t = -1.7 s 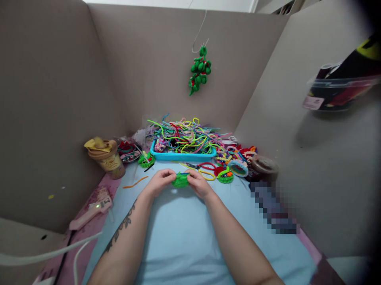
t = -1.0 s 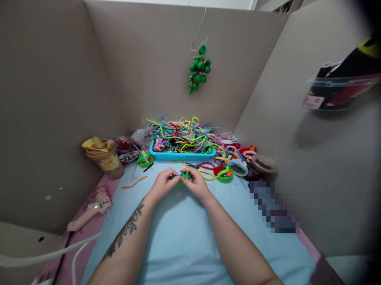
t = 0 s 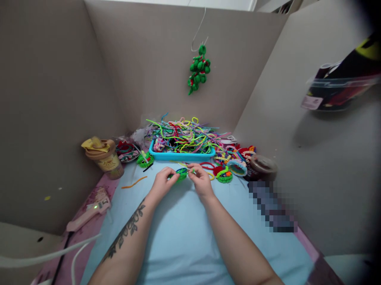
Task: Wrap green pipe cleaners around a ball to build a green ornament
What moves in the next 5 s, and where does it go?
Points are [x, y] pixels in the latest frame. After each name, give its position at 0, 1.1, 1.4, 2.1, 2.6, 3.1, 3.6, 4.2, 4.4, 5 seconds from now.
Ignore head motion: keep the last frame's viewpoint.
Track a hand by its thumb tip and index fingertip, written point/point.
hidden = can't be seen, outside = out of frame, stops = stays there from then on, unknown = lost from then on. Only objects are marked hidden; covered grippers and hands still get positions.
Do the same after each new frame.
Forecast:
left hand: [179, 175]/[176, 179] [179, 177]/[180, 179] [180, 176]/[180, 179] [179, 174]/[177, 177] [176, 172]/[181, 176] [178, 174]/[177, 178] [178, 174]/[181, 169] [178, 177]/[178, 181] stops
right hand: [189, 172]/[190, 173] [183, 176]/[183, 177] [186, 174]/[188, 176] [187, 174]/[187, 171] [192, 170]/[192, 167] [189, 171]/[189, 167] [186, 172]/[185, 167] [188, 177]/[187, 171] [185, 177]/[184, 171] [188, 170]/[190, 171]

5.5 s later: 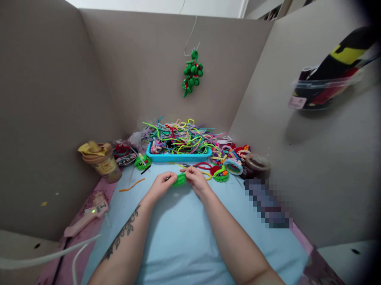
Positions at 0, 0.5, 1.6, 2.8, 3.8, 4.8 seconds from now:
green pipe cleaner ornament: [179, 180] [179, 177] [178, 173] [178, 177] [181, 182] [179, 178]

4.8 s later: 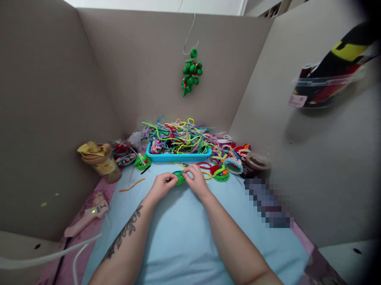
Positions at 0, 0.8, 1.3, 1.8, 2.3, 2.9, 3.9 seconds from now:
right hand: [184, 173]/[183, 174] [181, 182]/[178, 183] [182, 182]/[177, 180] [181, 179]/[177, 175] [176, 182]/[177, 182] [175, 183]/[176, 183] [181, 175]/[180, 179]

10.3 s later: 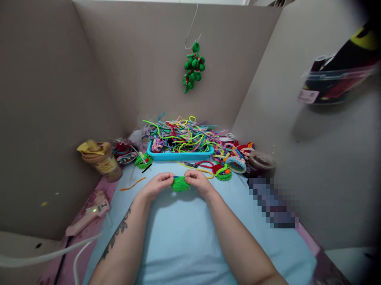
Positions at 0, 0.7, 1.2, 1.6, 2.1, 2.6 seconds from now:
green pipe cleaner ornament: [180, 184] [175, 169] [176, 169] [175, 170] [173, 170] [179, 169]
left hand: [176, 179]/[176, 183] [175, 174]/[176, 174] [180, 177]/[183, 175] [178, 176]/[180, 177] [177, 177]/[179, 178] [181, 176]/[181, 176]
right hand: [184, 179]/[186, 181] [184, 176]/[185, 167] [183, 174]/[183, 175] [183, 176]/[181, 176] [182, 177]/[180, 178] [182, 174]/[184, 172]

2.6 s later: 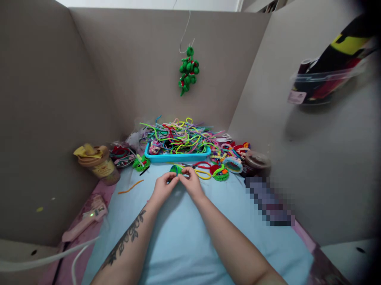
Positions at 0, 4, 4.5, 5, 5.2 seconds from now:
green pipe cleaner ornament: [177, 171] [174, 184] [175, 185] [175, 184] [168, 178]
left hand: [178, 178]/[178, 177] [163, 175]/[167, 176] [165, 174]/[169, 177] [163, 175]/[167, 176] [157, 175]/[163, 174]
right hand: [179, 175]/[181, 173] [182, 176]/[173, 175] [182, 174]/[175, 178] [184, 173]/[176, 177] [177, 176]/[176, 172]

